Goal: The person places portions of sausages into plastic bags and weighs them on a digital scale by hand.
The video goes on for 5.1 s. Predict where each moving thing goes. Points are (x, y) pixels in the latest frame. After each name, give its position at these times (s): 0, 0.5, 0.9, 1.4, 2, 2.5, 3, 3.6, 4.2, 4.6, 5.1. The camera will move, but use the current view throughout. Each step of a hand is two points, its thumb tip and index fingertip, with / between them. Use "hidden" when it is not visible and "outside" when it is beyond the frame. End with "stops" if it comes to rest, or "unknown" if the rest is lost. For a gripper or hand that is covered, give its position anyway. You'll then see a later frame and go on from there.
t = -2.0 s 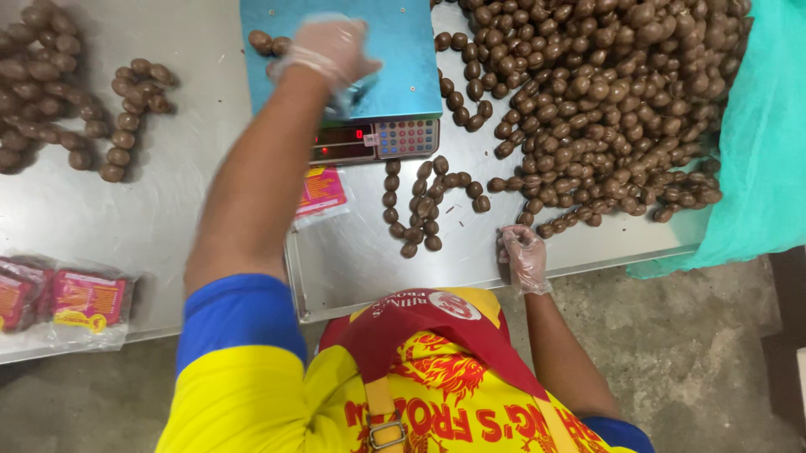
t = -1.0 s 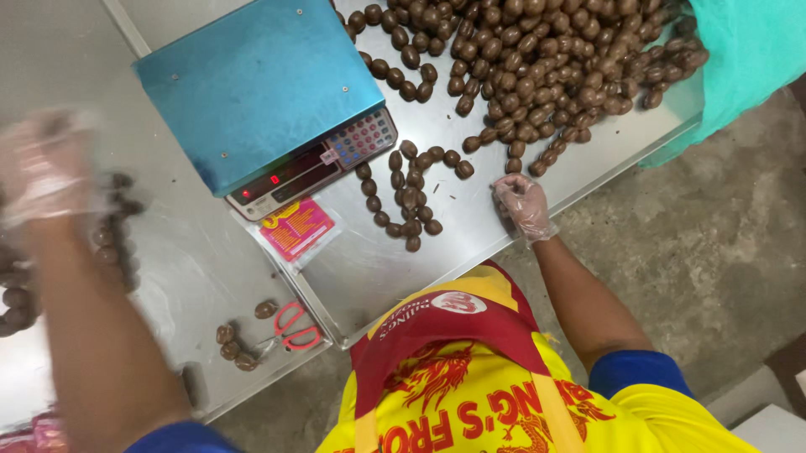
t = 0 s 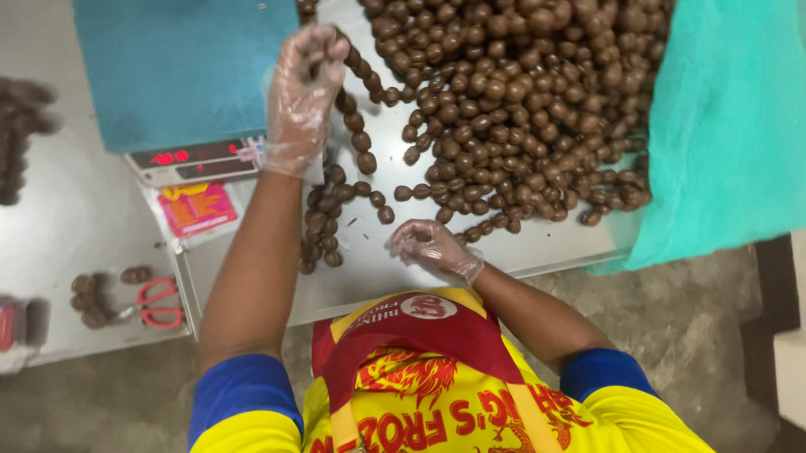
string of brown sausages: (356, 94) (195, 45) (178, 50) (178, 50) (200, 51) (114, 41) hidden hidden hidden hidden hidden
string of brown sausages: hidden hidden hidden hidden hidden hidden outside outside (365, 19) (366, 13) (283, 2)
string of brown sausages: hidden hidden hidden hidden hidden hidden hidden hidden hidden outside (501, 83)
left hand: (342, 64)/(331, 34) (144, 7)/outside (32, 78)/(31, 81) (26, 81)/(25, 82) (175, 35)/(144, 32) outside outside (382, 66)/(383, 66) (401, 93)/(372, 74) (395, 8)/(380, 33) outside
right hand: (404, 247)/(396, 241) (348, 254)/(345, 248) (348, 241)/(346, 239) (365, 223)/(362, 222) (370, 217)/(367, 218) (384, 215)/(383, 216) (368, 235)/(367, 236) (384, 228)/(378, 224) (463, 7)/(471, 8) outside (540, 67)/(524, 69)

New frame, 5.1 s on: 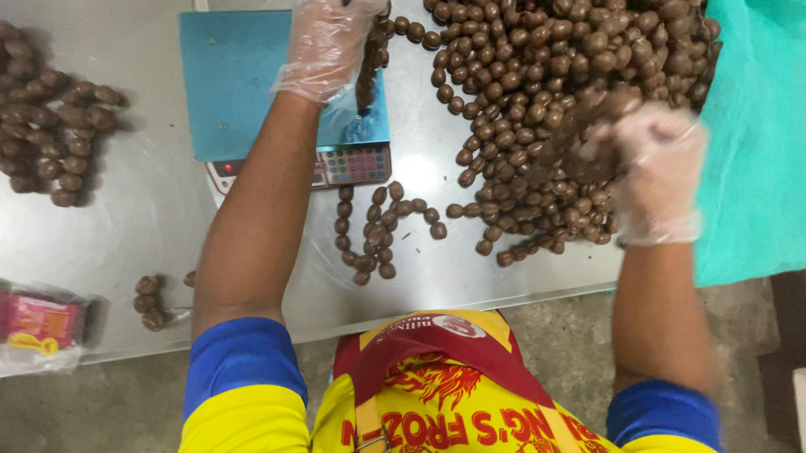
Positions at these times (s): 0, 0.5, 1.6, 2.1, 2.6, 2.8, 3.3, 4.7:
string of brown sausages: (373, 57) (305, 68) (290, 76) (298, 79) (184, 64) hidden hidden hidden
string of brown sausages: (586, 138) (479, 261) (449, 272) (451, 274) (433, 258) (400, 211) (226, 66) (300, 100)
left hand: outside/(360, 10) (254, 76)/(247, 88) (184, 83)/(186, 90) (262, 63)/(253, 59) (132, 71)/(115, 61) (21, 97)/(9, 95) (215, 219)/(227, 205) (244, 124)/(233, 104)
right hand: (627, 127)/(611, 128) (497, 252)/(493, 255) (463, 276)/(461, 278) (463, 277)/(459, 279) (444, 264)/(445, 261) (403, 203)/(411, 210) (263, 38)/(272, 53) (452, 275)/(460, 267)

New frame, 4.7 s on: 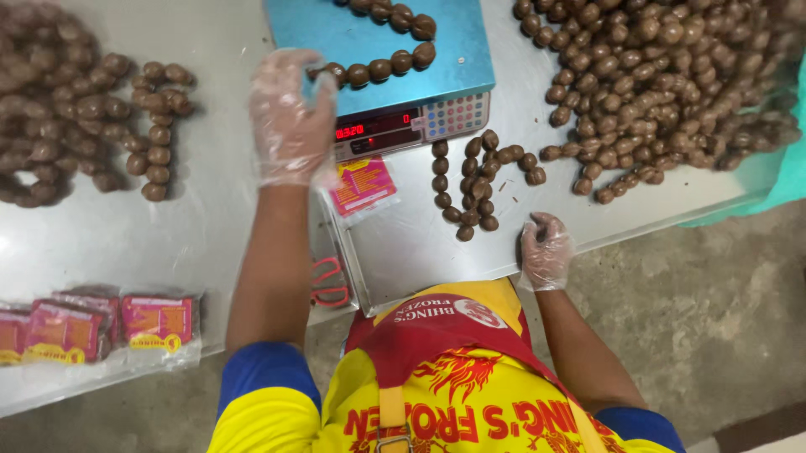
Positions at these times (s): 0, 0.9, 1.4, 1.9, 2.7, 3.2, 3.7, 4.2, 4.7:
string of brown sausages: (384, 44) outside hidden hidden hidden hidden hidden hidden hidden
string of brown sausages: hidden hidden hidden hidden hidden outside (651, 75) (594, 163) (610, 143)
left hand: (325, 80)/(314, 57) (156, 36)/(148, 39) (223, 35)/(217, 22) outside outside outside unknown
right hand: (529, 225)/(537, 216) (530, 223)/(532, 218) (533, 225)/(534, 219) (557, 188)/(561, 180) outside outside (712, 85)/(694, 76) (638, 170)/(635, 165) (647, 156)/(647, 143)

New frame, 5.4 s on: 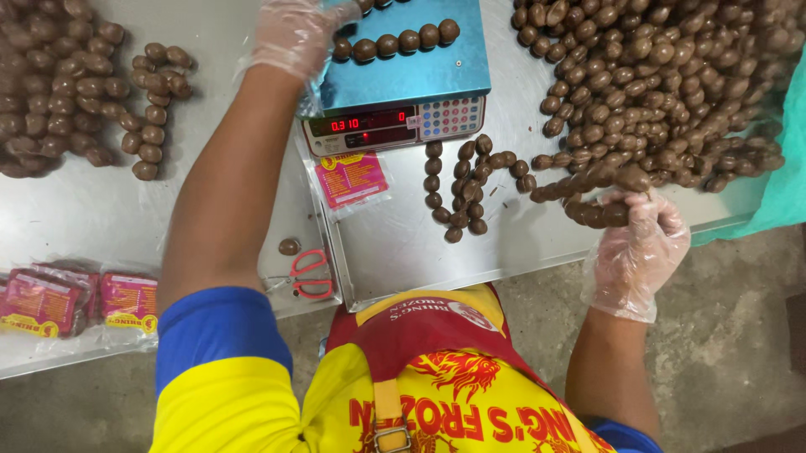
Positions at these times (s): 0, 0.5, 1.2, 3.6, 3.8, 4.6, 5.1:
string of brown sausages: (388, 30) (241, 21) hidden hidden hidden hidden hidden
string of brown sausages: (594, 195) (558, 148) (347, 15) hidden hidden hidden hidden
string of brown sausages: hidden hidden hidden hidden hidden (565, 4) outside
left hand: (326, 26)/(345, 8) (148, 32)/(141, 36) (350, 230)/(353, 227) unknown
right hand: (643, 204)/(642, 205) (609, 156)/(615, 143) outside (521, 233)/(522, 237) (526, 233)/(522, 238) (617, 99)/(609, 94) outside

